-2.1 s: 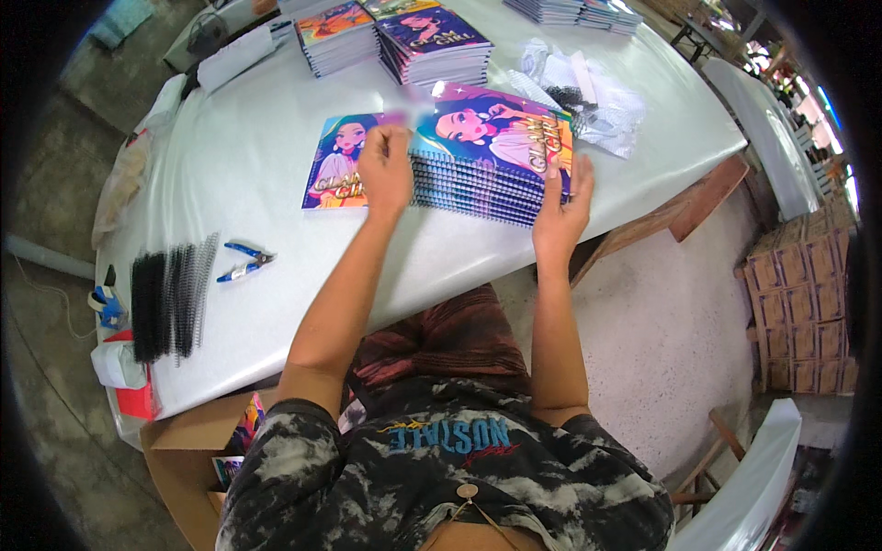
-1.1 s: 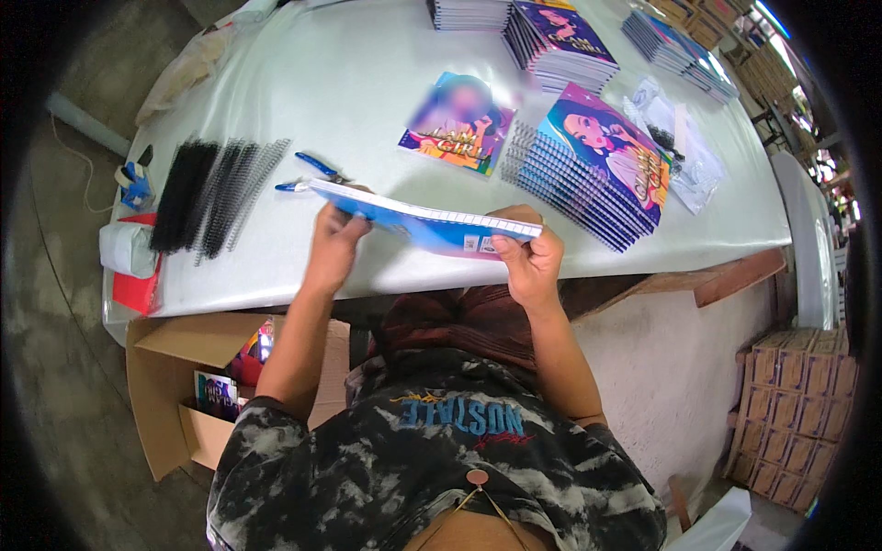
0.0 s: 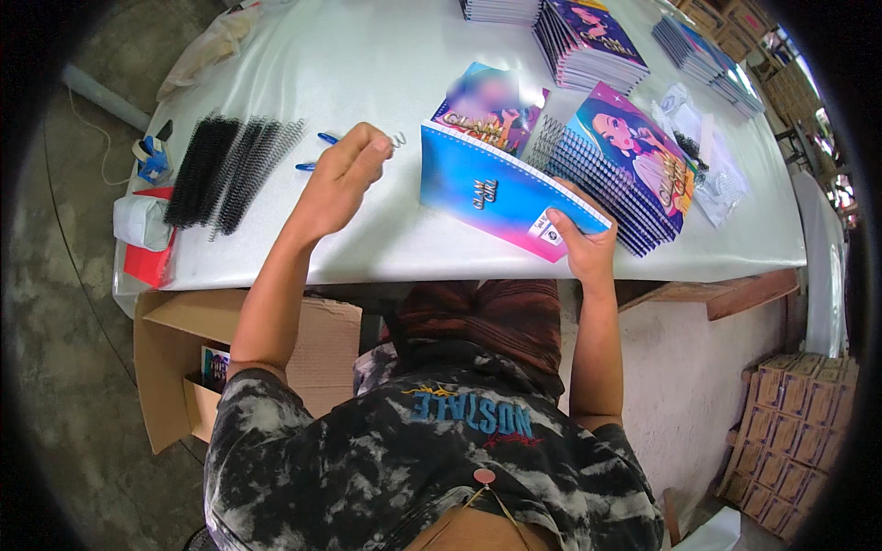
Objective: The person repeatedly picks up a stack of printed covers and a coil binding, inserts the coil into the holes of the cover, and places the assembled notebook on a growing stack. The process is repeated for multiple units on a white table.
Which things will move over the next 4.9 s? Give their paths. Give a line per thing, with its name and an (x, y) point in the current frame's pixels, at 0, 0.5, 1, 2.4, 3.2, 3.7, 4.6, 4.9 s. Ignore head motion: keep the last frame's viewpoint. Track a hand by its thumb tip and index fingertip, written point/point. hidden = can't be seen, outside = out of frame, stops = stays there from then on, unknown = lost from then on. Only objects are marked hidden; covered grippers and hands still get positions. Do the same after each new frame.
Glam Girl notebook: (499, 193) (497, 201) (491, 201) (456, 238) (460, 220) (463, 232) (463, 247) (466, 249)
black spiral binding coil: (391, 141) (404, 133) (407, 132) (375, 170) (362, 139) (348, 151) (362, 167) (373, 169)
left hand: (380, 132)/(385, 156) (404, 120)/(396, 155) (414, 143)/(422, 120) (411, 228)/(355, 133) (379, 187)/(367, 121) (430, 249)/(388, 165) (426, 261)/(379, 165) (459, 290)/(429, 178)
right hand: (549, 212)/(552, 184) (545, 225)/(543, 199) (541, 226)/(535, 204) (500, 264)/(496, 238) (507, 247)/(505, 216) (499, 260)/(498, 227) (481, 266)/(485, 229) (482, 266)/(485, 227)

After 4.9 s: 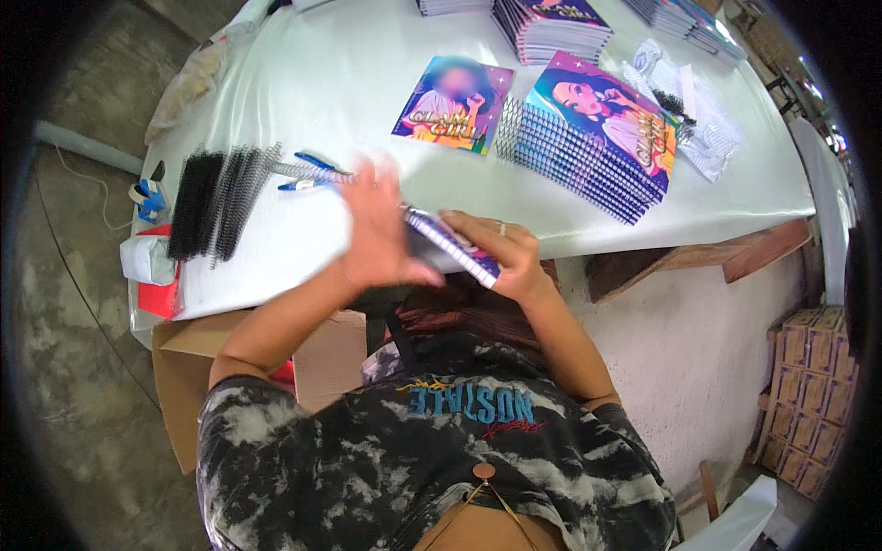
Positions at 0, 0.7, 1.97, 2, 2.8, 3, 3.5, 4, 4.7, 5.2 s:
Glam Girl notebook: (438, 241) (407, 208) (384, 204) (396, 196) (477, 257) (479, 257) (643, 99) (615, 116) stops
Glam Girl notebook: (453, 105) (453, 105) (453, 105) (453, 105) (453, 105) (453, 105) (453, 105) (453, 105) (450, 169) (431, 178)
black spiral binding coil: (338, 179) (363, 186) (383, 181) (395, 179) (505, 203) (512, 223) (729, 76) (638, 85) (632, 82) (632, 82)
left hand: (443, 283)/(390, 178) (462, 327)/(445, 232) (462, 321)/(408, 216) (463, 328)/(413, 224) (475, 206)/(480, 192) (473, 210)/(469, 196) (563, 17)/(543, 12) (533, 70)/(524, 91) (446, 137)/(444, 113) (384, 192)/(388, 170)
right hand: (456, 256)/(451, 217) (450, 247)/(442, 212) (444, 243)/(424, 199) (448, 235)/(431, 191) (497, 216)/(499, 205) (490, 226)/(498, 210) (758, 211)/(768, 194) (658, 176)/(660, 186) (415, 280)/(406, 240) (498, 198)/(497, 183)

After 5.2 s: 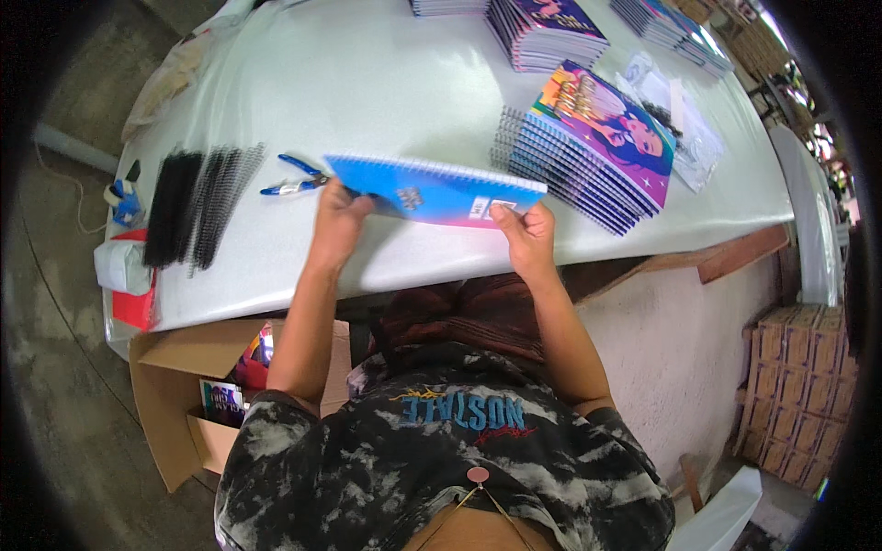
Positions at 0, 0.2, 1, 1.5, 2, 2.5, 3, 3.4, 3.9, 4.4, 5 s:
Glam Girl notebook: (434, 193) (428, 199) (449, 205) (479, 191) (482, 191) (483, 200) (497, 207) (517, 214) (485, 222) (448, 232) (445, 247)
black spiral binding coil: hidden hidden (210, 198) (345, 198) (380, 134) (318, 191) (337, 106) (368, 153) (372, 159) (322, 154) (331, 185)
left hand: (372, 201)/(377, 178) (378, 213)/(383, 194) (198, 218)/(190, 222) (268, 159)/(274, 143) (375, 127)/(374, 158) (375, 118)/(371, 139) (371, 161)/(378, 134) (364, 173)/(378, 150) (391, 173)/(378, 110) (407, 288)/(366, 199) (413, 317)/(383, 233)
right hand: (492, 210)/(491, 195) (488, 204)/(489, 184) (513, 210)/(511, 179) (530, 202)/(532, 168) (529, 208)/(525, 181) (530, 214)/(522, 188) (516, 227)/(508, 200) (503, 237)/(498, 207) (503, 242)/(497, 212) (479, 256)/(478, 227) (464, 267)/(465, 235)

